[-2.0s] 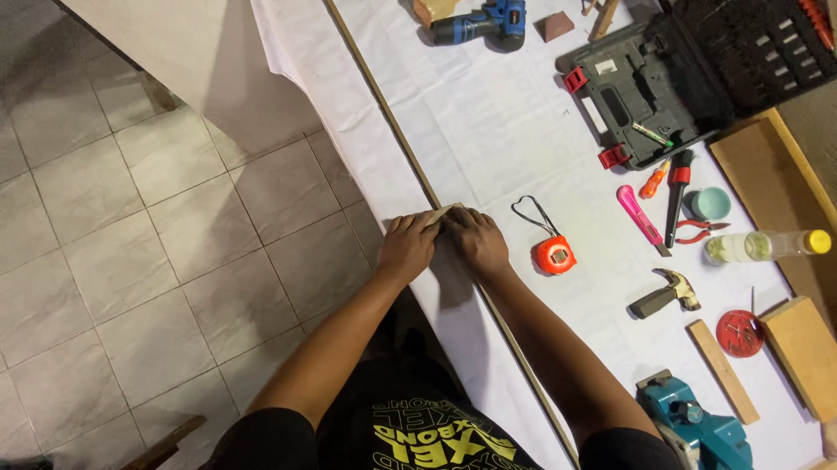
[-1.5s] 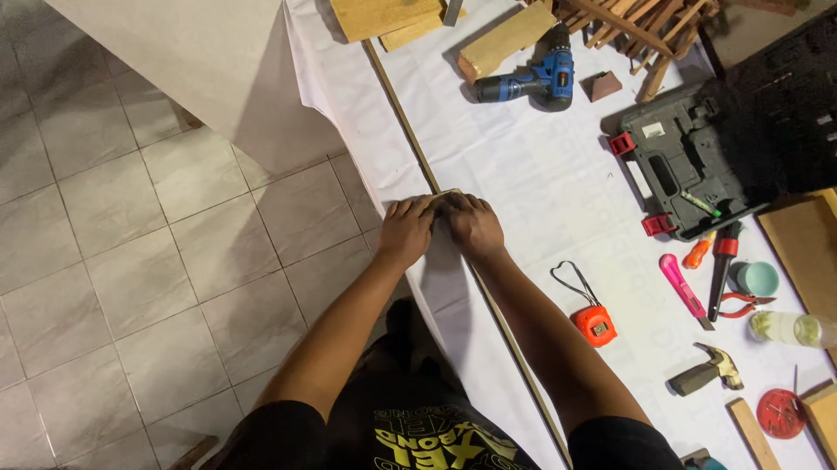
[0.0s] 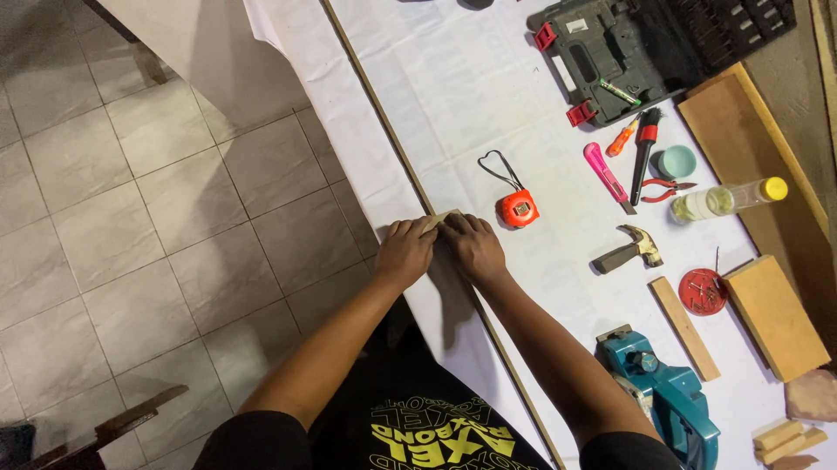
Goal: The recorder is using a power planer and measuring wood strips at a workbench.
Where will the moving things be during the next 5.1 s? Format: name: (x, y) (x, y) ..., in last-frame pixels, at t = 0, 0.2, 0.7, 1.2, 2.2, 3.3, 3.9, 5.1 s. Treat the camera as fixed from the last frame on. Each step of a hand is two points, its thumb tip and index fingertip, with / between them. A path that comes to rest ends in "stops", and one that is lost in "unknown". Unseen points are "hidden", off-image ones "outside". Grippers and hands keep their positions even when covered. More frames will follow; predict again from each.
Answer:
small sanding block: (442, 218) (437, 210) (413, 152) (418, 146) (487, 326) (424, 191) (478, 342) (452, 287)
left hand: (431, 245)/(433, 232) (425, 239)/(429, 223) (407, 187)/(409, 172) (406, 183)/(412, 172) (469, 340)/(473, 323) (419, 214)/(423, 203) (466, 353)/(470, 333) (439, 297)/(444, 285)
right hand: (452, 242)/(442, 223) (448, 235)/(438, 215) (423, 176)/(414, 162) (426, 172)/(417, 161) (495, 333)/(484, 316) (440, 210)/(430, 196) (490, 345)/(478, 327) (462, 294)/(453, 279)

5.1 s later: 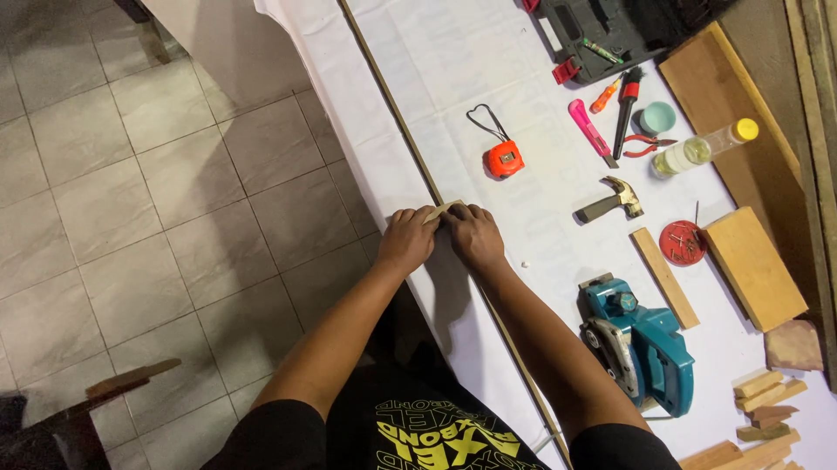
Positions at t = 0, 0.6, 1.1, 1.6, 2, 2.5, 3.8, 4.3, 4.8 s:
small sanding block: (442, 210) (455, 179) (517, 223) (534, 210) (537, 209) (536, 194) (526, 203) stops
teal power planer: (638, 346) (638, 346) (638, 346) (638, 346) (638, 346) (638, 346) (623, 369) (654, 445) outside
left hand: (431, 231)/(436, 220) (437, 196)/(446, 180) (495, 228)/(511, 218) (513, 201)/(528, 198) (516, 203)/(531, 197) (537, 235)/(558, 225) (620, 375)/(658, 371) (659, 468)/(701, 466) outside
right hand: (453, 226)/(444, 213) (460, 195)/(456, 183) (517, 245)/(524, 240) (531, 224)/(537, 218) (533, 219)/(539, 215) (546, 245)/(557, 235) (631, 414)/(668, 396) outside outside

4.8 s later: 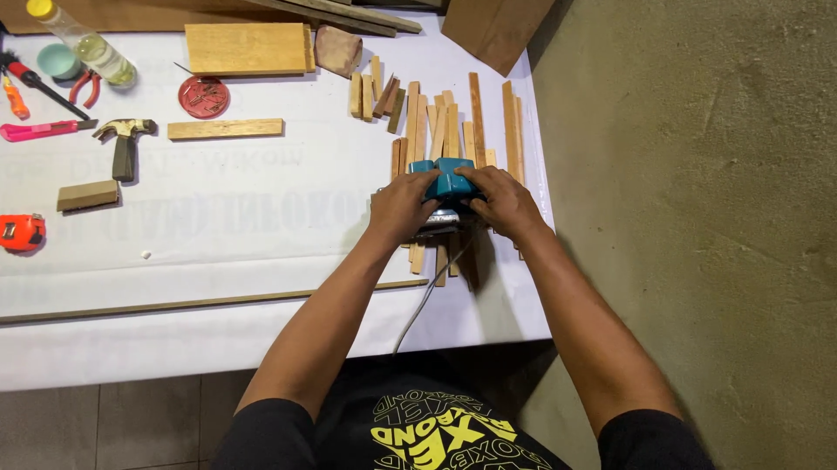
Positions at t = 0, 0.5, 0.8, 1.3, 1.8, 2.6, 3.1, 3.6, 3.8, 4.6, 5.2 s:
long thin wood strip: (118, 309) (118, 309) (118, 309) (118, 309) (118, 309) (118, 309) (118, 309) (118, 303) (127, 301) (119, 281) (133, 279)
teal power planer: (445, 192) (454, 192) (454, 191) (436, 199) (403, 212) stops
left hand: (435, 204)/(437, 171) (444, 204)/(447, 173) (444, 204)/(447, 175) (416, 209)/(414, 177) (247, 237)/(241, 209) (62, 286)/(52, 262) outside outside outside outside outside
right hand: (474, 206)/(460, 169) (475, 205)/(472, 174) (477, 208)/(470, 173) (431, 206)/(431, 171) (264, 238)/(261, 214) (73, 292)/(61, 267) outside outside (23, 345)/(14, 331) outside outside/(5, 325)

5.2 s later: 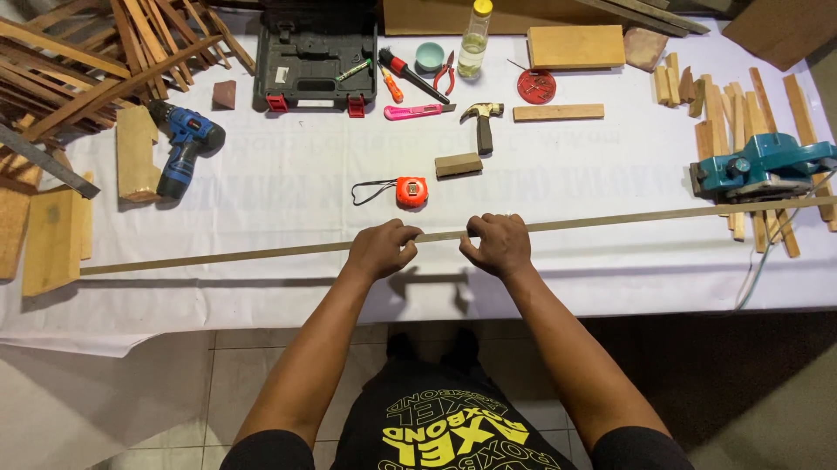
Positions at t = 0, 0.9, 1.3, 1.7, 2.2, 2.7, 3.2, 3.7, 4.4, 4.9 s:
long thin wood strip: (445, 236) (437, 209) (432, 166) (448, 131) (501, 88) (520, 40) outside outside outside outside
left hand: (409, 243)/(418, 236) (402, 216)/(401, 204) (384, 175)/(381, 159) (401, 141)/(398, 122) (462, 92)/(462, 72) (486, 32)/(487, 17) outside outside outside outside
right hand: (466, 235)/(476, 238) (475, 210)/(488, 211) (488, 174)/(501, 168) (507, 136)/(523, 128) (560, 97)/(570, 84) (575, 56)/(582, 45) (569, 6)/outside outside outside outside

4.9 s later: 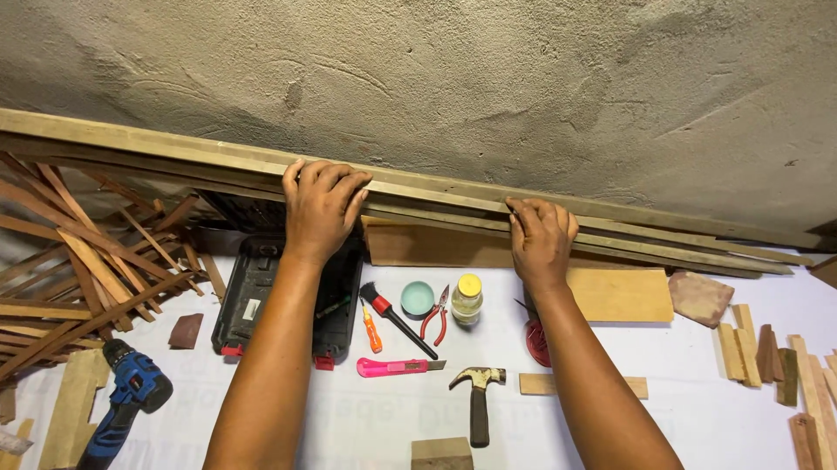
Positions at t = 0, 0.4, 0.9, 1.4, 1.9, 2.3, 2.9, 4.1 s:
long thin wood strip: (438, 196) (438, 196) (441, 201) (443, 203) (460, 157) stops
left hand: (366, 191)/(366, 174) (364, 194)/(363, 178) (376, 205)/(375, 187) (380, 205)/(382, 187) (384, 241)/(384, 215) (404, 359)/(403, 332) outside outside
right hand: (512, 217)/(511, 201) (511, 216)/(516, 203) (505, 220)/(510, 208) (505, 222)/(509, 206) (517, 251)/(527, 231) (528, 362)/(538, 341) outside outside

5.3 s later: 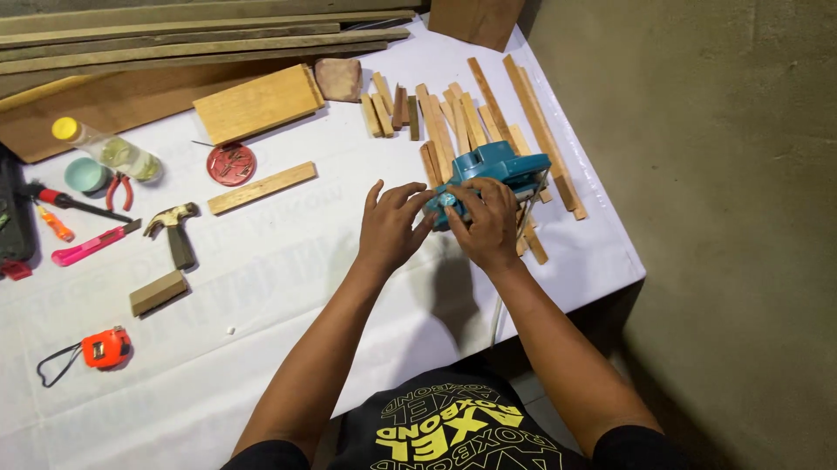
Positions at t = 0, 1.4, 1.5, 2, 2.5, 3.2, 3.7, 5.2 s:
teal power planer: (494, 180) (483, 220) (481, 233) (481, 257) (477, 264) stops
bunch of short wood strips: (460, 131) (460, 131) (460, 131) (460, 131) (460, 131) (453, 155) (451, 153) (457, 157)
left hand: (434, 217)/(433, 194) (479, 241)/(481, 209) (478, 257)/(478, 225) (478, 286)/(480, 253) (470, 210)/(462, 196) (454, 175)/(442, 155) (454, 170)/(446, 162) (461, 188)/(449, 172)
right hand: (448, 209)/(450, 187) (520, 234)/(508, 203) (519, 249)/(507, 219) (518, 276)/(503, 247) (493, 212)/(494, 193) (455, 178)/(460, 162) (459, 183)/(459, 150) (469, 196)/(472, 186)

